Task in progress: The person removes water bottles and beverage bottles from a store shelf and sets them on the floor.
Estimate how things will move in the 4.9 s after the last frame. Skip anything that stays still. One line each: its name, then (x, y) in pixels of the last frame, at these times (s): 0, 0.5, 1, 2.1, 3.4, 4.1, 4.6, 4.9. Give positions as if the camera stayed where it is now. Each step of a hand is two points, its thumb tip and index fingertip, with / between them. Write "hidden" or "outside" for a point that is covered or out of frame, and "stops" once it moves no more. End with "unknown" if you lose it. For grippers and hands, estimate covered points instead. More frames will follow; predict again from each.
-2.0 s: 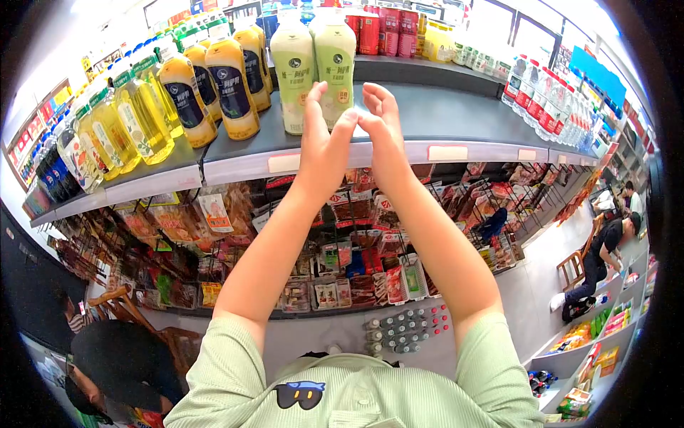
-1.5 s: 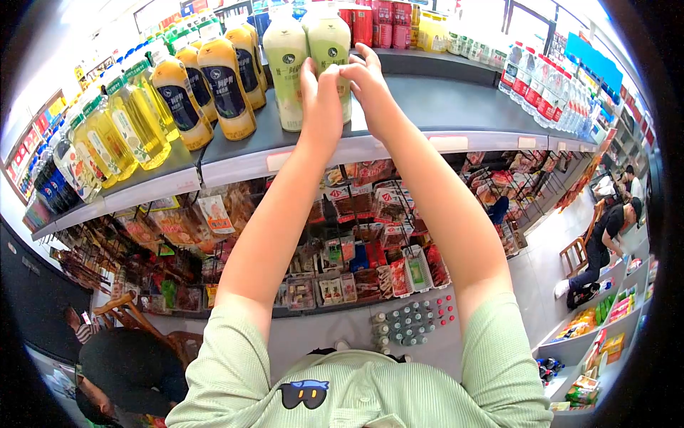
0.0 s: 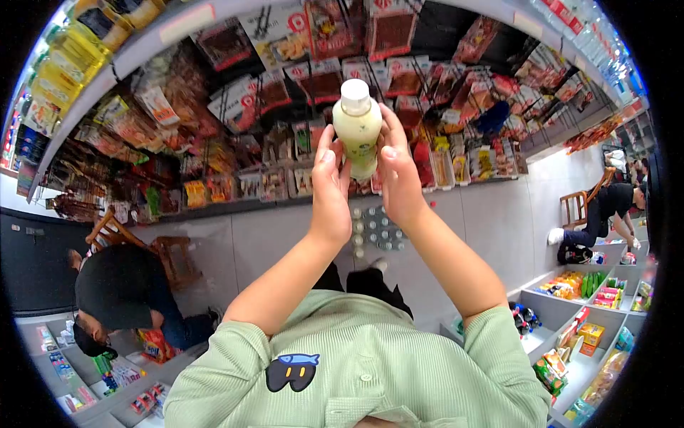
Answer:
pale green milk tea bottle: (358, 131) (358, 236) (341, 241) (337, 216) stops
left hand: (329, 156)/(339, 133) (341, 231)/(351, 228) (328, 231)/(338, 232) (330, 209)/(333, 211) (357, 203)/(359, 199) (337, 174)/(347, 159) (267, 56)/(295, 22) outside
right hand: (388, 156)/(379, 118) (371, 225)/(366, 215) (348, 232)/(343, 231) (340, 209)/(340, 208) (365, 205)/(359, 201) (371, 171)/(353, 159) (325, 43)/(305, 18) outside

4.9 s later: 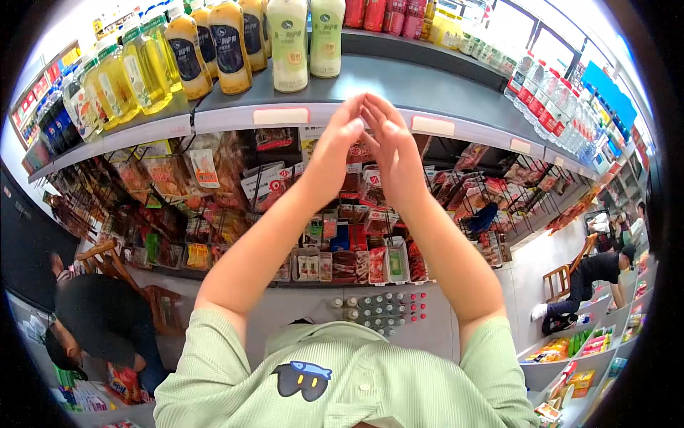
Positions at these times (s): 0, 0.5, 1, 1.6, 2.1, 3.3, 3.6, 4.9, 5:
pale green milk tea bottle: (289, 43) (289, 43) (288, 43) (293, 55) (317, 56) (350, 330) (342, 332) (337, 317) (338, 314)
left hand: (355, 111)/(363, 87) (307, 47)/(320, 34) (272, 39)/(274, 32) (270, 9)/(288, 21) outside/(322, 1) (349, 314)/(347, 319) (339, 319)/(337, 324) (332, 310)/(336, 314) (334, 311)/(338, 314)
right hand: (391, 111)/(369, 88) (323, 47)/(312, 36) (301, 36)/(306, 29) (303, 9)/(282, 17) outside (358, 315)/(360, 318) (345, 321)/(349, 322) (339, 310)/(341, 312) (340, 311)/(340, 313)

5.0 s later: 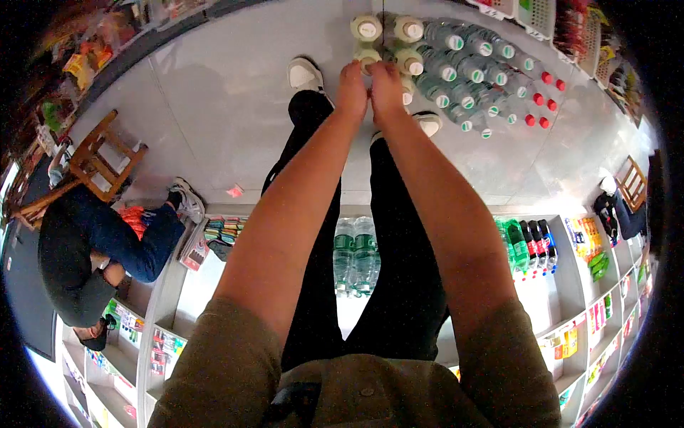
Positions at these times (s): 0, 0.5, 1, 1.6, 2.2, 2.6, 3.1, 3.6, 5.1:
left hand: (352, 62)/(364, 66) (389, 141)/(425, 136) unknown
right hand: (369, 67)/(371, 66) (417, 146)/(391, 138) unknown

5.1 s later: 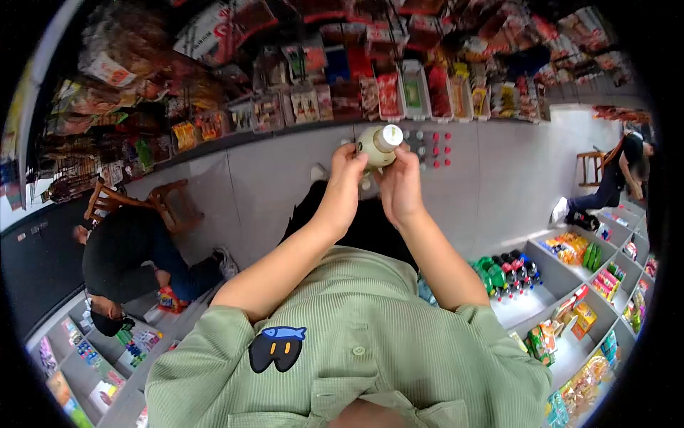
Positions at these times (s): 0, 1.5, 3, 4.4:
pale green milk tea bottle: (377, 146) (348, 171) (351, 173) hidden
left hand: (357, 147)/(356, 138) (341, 165)/(345, 168) (334, 186)/(335, 186) unknown
right hand: (397, 142)/(380, 129) (346, 167)/(346, 165) (402, 157)/(393, 159) unknown

